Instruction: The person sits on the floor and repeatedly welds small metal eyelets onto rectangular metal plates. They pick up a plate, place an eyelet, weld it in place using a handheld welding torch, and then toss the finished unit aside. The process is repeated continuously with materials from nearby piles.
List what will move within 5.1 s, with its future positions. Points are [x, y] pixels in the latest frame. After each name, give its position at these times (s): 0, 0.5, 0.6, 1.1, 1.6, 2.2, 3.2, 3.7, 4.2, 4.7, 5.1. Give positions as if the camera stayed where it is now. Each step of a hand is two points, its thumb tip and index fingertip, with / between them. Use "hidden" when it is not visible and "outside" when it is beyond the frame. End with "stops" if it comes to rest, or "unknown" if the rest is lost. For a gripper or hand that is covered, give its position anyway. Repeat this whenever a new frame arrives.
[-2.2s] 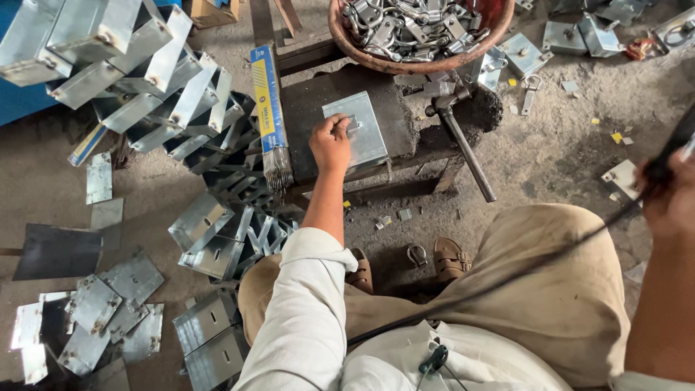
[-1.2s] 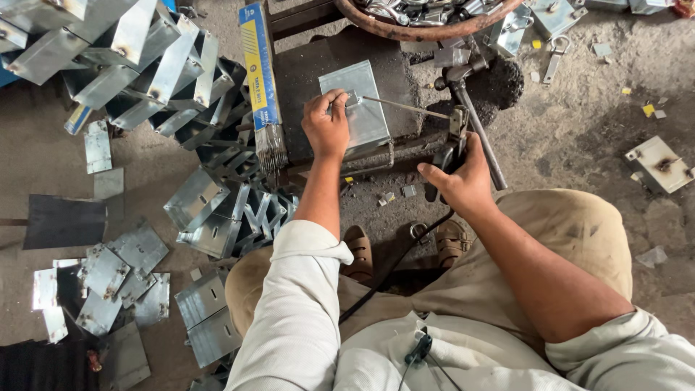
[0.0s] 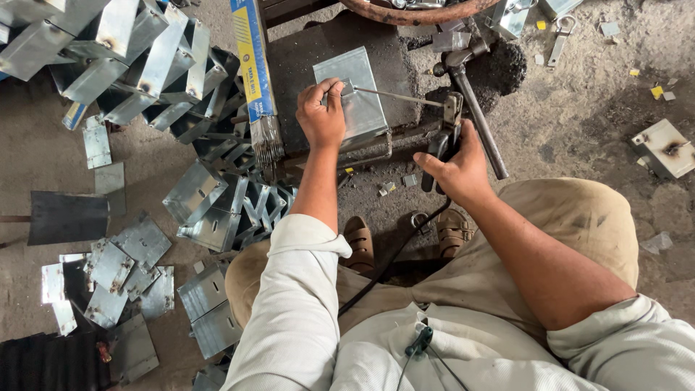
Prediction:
welding electrode holder: [444, 141] [442, 138] [442, 138] [449, 135] [444, 137] [444, 133] [464, 115] [469, 127] [492, 118] [465, 124] [451, 131]
rectangular metal plate with eyelet: [352, 95] [353, 91] [352, 91] [352, 91] [351, 93] [352, 89] [333, 97] [313, 90] [331, 103] [349, 114] [354, 110]
left hand: [340, 84]/[336, 83] [336, 88]/[332, 82] [335, 85]/[334, 81] [335, 82]/[336, 80] [339, 84]/[334, 82] [337, 88]/[335, 79] [333, 116]/[290, 111] [320, 120]/[277, 127] [302, 156]/[353, 132] [321, 158]/[299, 97] [323, 157]/[304, 99]
right hand: [419, 155]/[443, 131] [416, 154]/[440, 137] [416, 154]/[440, 138] [420, 150]/[444, 126] [419, 152]/[440, 126] [418, 150]/[441, 131] [438, 114]/[463, 96] [450, 118]/[475, 100] [470, 113]/[496, 100] [445, 140]/[470, 102] [429, 147]/[457, 108]

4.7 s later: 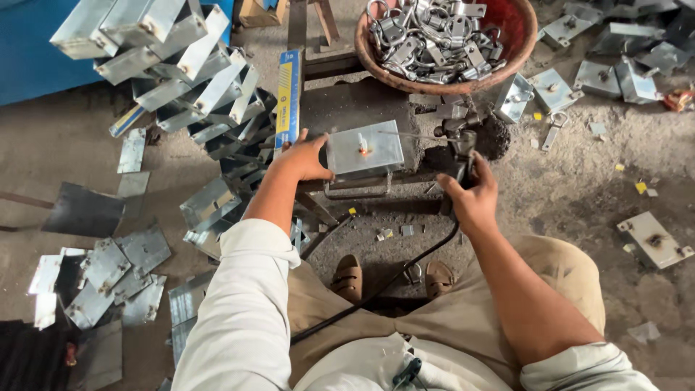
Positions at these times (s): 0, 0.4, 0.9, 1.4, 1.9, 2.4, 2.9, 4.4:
welding electrode holder: [460, 168] [448, 171] [450, 168] [448, 171] [447, 170] [455, 159] [369, 221] [349, 193]
rectangular metal plate with eyelet: [365, 149] [370, 145] [374, 140] [372, 141] [372, 140] [365, 133] stops
left hand: [333, 182]/[325, 130] [336, 180]/[329, 132] [337, 175]/[333, 131] [338, 175]/[332, 129] [337, 175]/[330, 128] [360, 170]/[345, 134] [432, 251]/[435, 221] [424, 246]/[431, 230]
right hand: [443, 177]/[466, 153] [429, 181]/[455, 155] [432, 179]/[444, 162] [430, 179]/[444, 165] [430, 180]/[443, 162] [437, 171]/[462, 141] [369, 233]/[364, 200] [348, 210]/[341, 173]

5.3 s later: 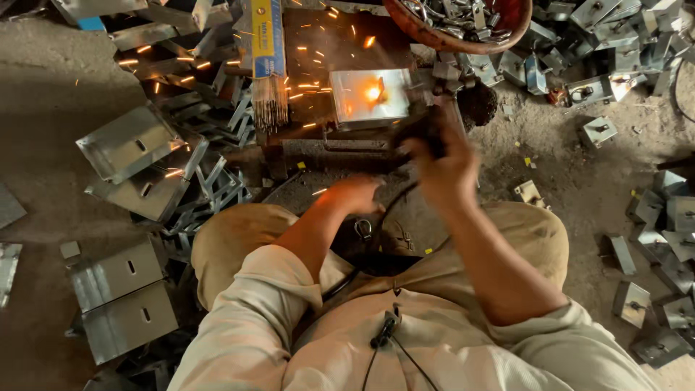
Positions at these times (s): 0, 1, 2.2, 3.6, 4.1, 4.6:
welding electrode holder: [421, 133] [490, 288] hidden hidden [552, 266] [552, 266]
rectangular metal plate with eyelet: [370, 96] [346, 121] hidden hidden hidden hidden
slotted rectangular metal plate: [128, 143] hidden hidden [278, 162] [365, 152] [384, 155]
left hand: [384, 209]/[384, 180] [368, 176]/[383, 121] [233, 219]/[203, 194] [219, 186]/[224, 174] [318, 172]/[322, 168] [406, 73]/[400, 54]
right hand: [413, 140]/[427, 106] [504, 283]/[494, 297] [531, 171]/[527, 185] [397, 171]/[396, 174] [386, 175]/[385, 175] [377, 180]/[377, 172]

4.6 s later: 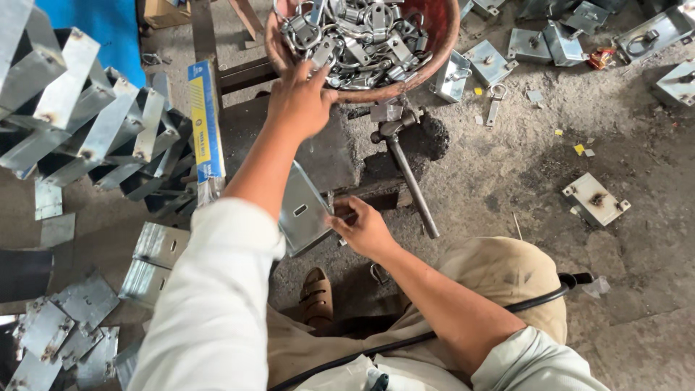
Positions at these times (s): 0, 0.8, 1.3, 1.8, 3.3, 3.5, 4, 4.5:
slotted rectangular metal plate: [299, 210] [269, 224] [269, 224] [269, 224] [269, 178] [280, 177] [270, 169] [265, 165]
metal ring eyelet: hidden [244, 183] [272, 191] [276, 187] [264, 174] [272, 176] [266, 163] [259, 159]
steel-handled hammer: [407, 174] [407, 174] [393, 161] [420, 279] [380, 175] [302, 242] stops
left hand: [333, 94]/[324, 74] [230, 169]/[237, 166] [272, 169]/[270, 167] [274, 163]/[276, 163] [289, 221]/[272, 202] [281, 183]/[266, 166] [267, 162]/[262, 156] [261, 153]/[258, 147]
right hand: [329, 221]/[336, 208] [370, 189]/[371, 178] [412, 188]/[419, 162] [457, 254]/[417, 221] [391, 200]/[400, 189] outside outside [566, 272]/[542, 272]

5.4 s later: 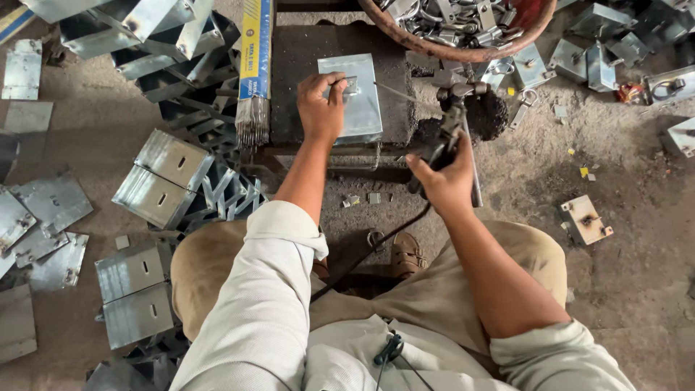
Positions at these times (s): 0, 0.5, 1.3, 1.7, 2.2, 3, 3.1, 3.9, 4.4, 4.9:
welding electrode holder: [443, 147] [425, 148] [420, 145] [415, 145] [455, 131] [475, 145] [478, 147] [478, 143] [452, 143] [452, 146]
slotted rectangular metal plate: [351, 98] [352, 97] [351, 92] [348, 92] [346, 95] [338, 88] [340, 91] [369, 124] [374, 119] [375, 111]
metal ring eyelet: [349, 87] [350, 87] hidden hidden [344, 86] [356, 109] [351, 85] [368, 122] [375, 116] hidden
left hand: [343, 84]/[342, 77] [346, 84]/[343, 79] [342, 80]/[338, 73] [338, 80]/[336, 76] [332, 80]/[327, 74] [338, 116]/[310, 107] [303, 118]/[325, 110] [337, 162]/[323, 97] [334, 159]/[325, 97] [332, 154]/[324, 93]
right hand: [412, 158]/[444, 134] [400, 159]/[429, 133] [393, 158]/[419, 134] [390, 160]/[424, 127] [436, 128]/[454, 117] [486, 127]/[478, 130] [492, 126]/[484, 132] [460, 156]/[476, 138] [435, 165]/[450, 142] [435, 166]/[445, 145]

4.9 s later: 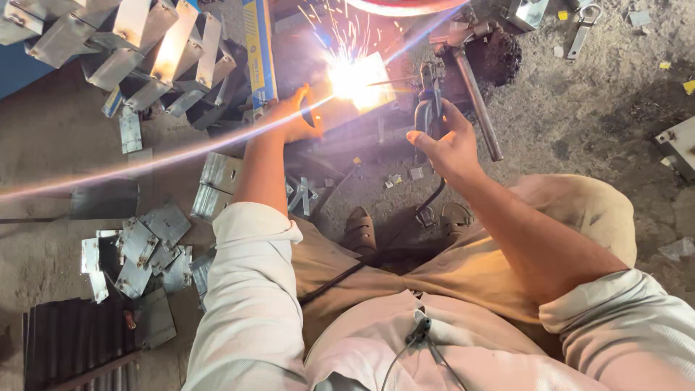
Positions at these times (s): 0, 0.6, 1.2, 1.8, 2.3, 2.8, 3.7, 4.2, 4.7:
welding electrode holder: [428, 109] [425, 111] [433, 85] [333, 175] [331, 167] [335, 161] [337, 160] [634, 88] outside
slotted rectangular metal plate: [351, 88] [349, 89] [339, 94] [339, 94] [339, 94] [339, 94] [339, 94] [339, 94] [373, 71]
metal ring eyelet: hidden hidden [331, 92] [331, 92] [331, 92] [331, 92] [331, 92] [331, 92] [373, 66]
left hand: [319, 143]/[302, 83] [317, 141]/[302, 83] [335, 138]/[313, 92] [401, 217]/[410, 189] [398, 213]/[407, 189] [402, 211]/[403, 179] [400, 208]/[404, 182] [332, 123]/[323, 107] [356, 121]/[336, 51]
right hand: [411, 136]/[422, 108] [409, 136]/[418, 107] [419, 116]/[433, 67] [353, 190]/[338, 171] [347, 181]/[333, 160] [349, 177]/[338, 154] [352, 172]/[341, 149] outside/[618, 85] outside/[679, 232]

